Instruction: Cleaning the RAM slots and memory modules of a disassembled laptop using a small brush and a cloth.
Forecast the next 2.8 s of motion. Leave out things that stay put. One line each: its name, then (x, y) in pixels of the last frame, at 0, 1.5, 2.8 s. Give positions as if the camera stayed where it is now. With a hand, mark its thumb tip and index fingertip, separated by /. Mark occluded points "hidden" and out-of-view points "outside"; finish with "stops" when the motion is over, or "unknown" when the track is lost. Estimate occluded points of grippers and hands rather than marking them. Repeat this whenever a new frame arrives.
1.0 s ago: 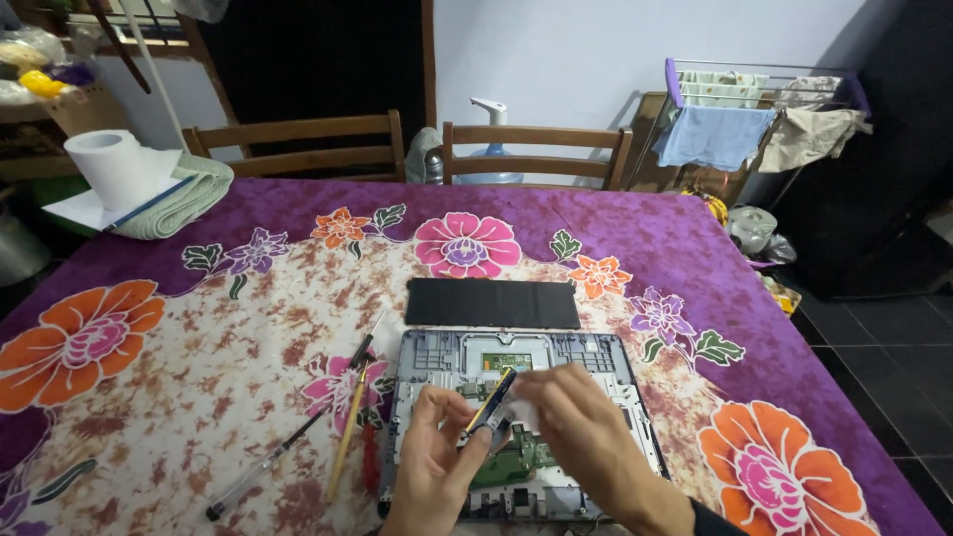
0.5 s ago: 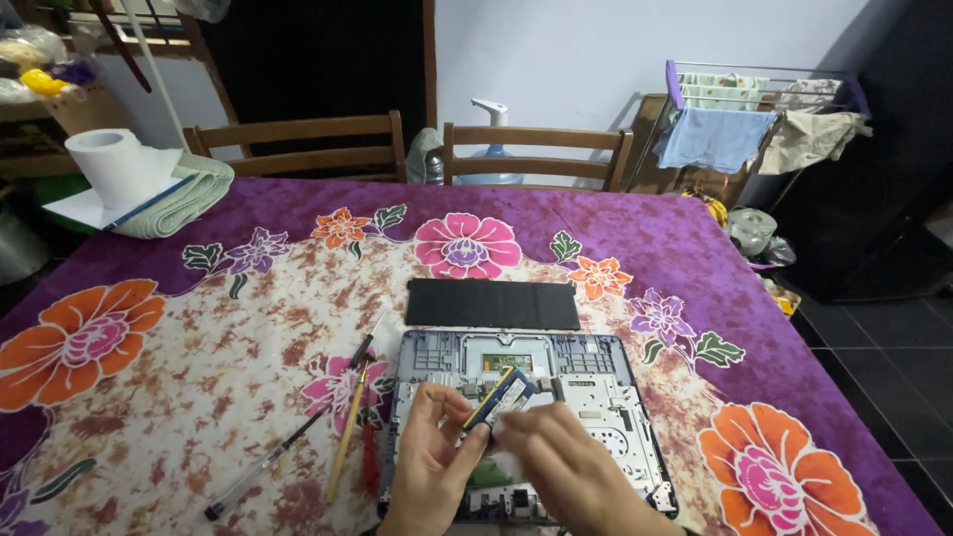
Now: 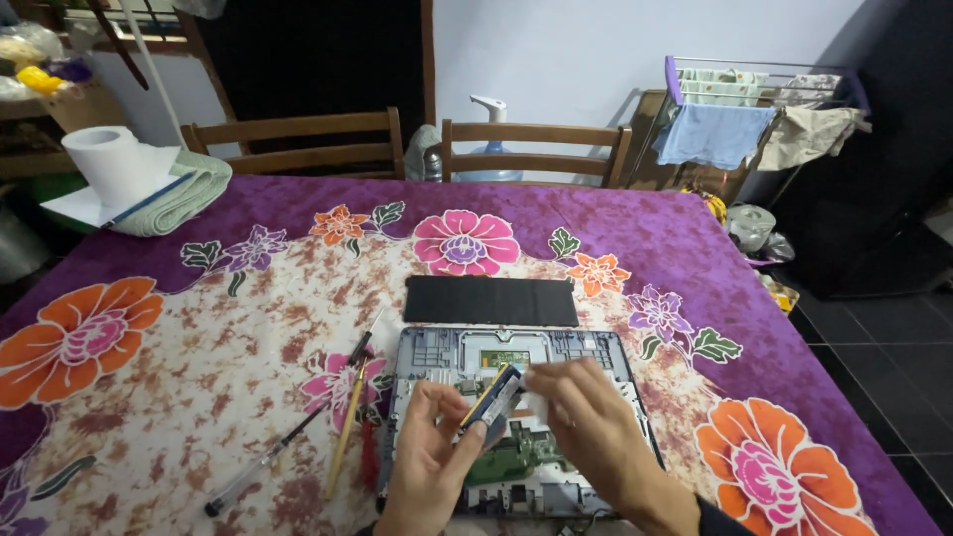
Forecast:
RAM memory module: (491, 400) (486, 428) hidden
small white tissue wad: (524, 402) (525, 422) (487, 435)
left hand: (483, 427)/(463, 412) (484, 436)/(460, 389) (491, 444)/(473, 390)
right hand: (535, 410)/(531, 411) (522, 405)/(507, 417) (491, 435)/(485, 426)

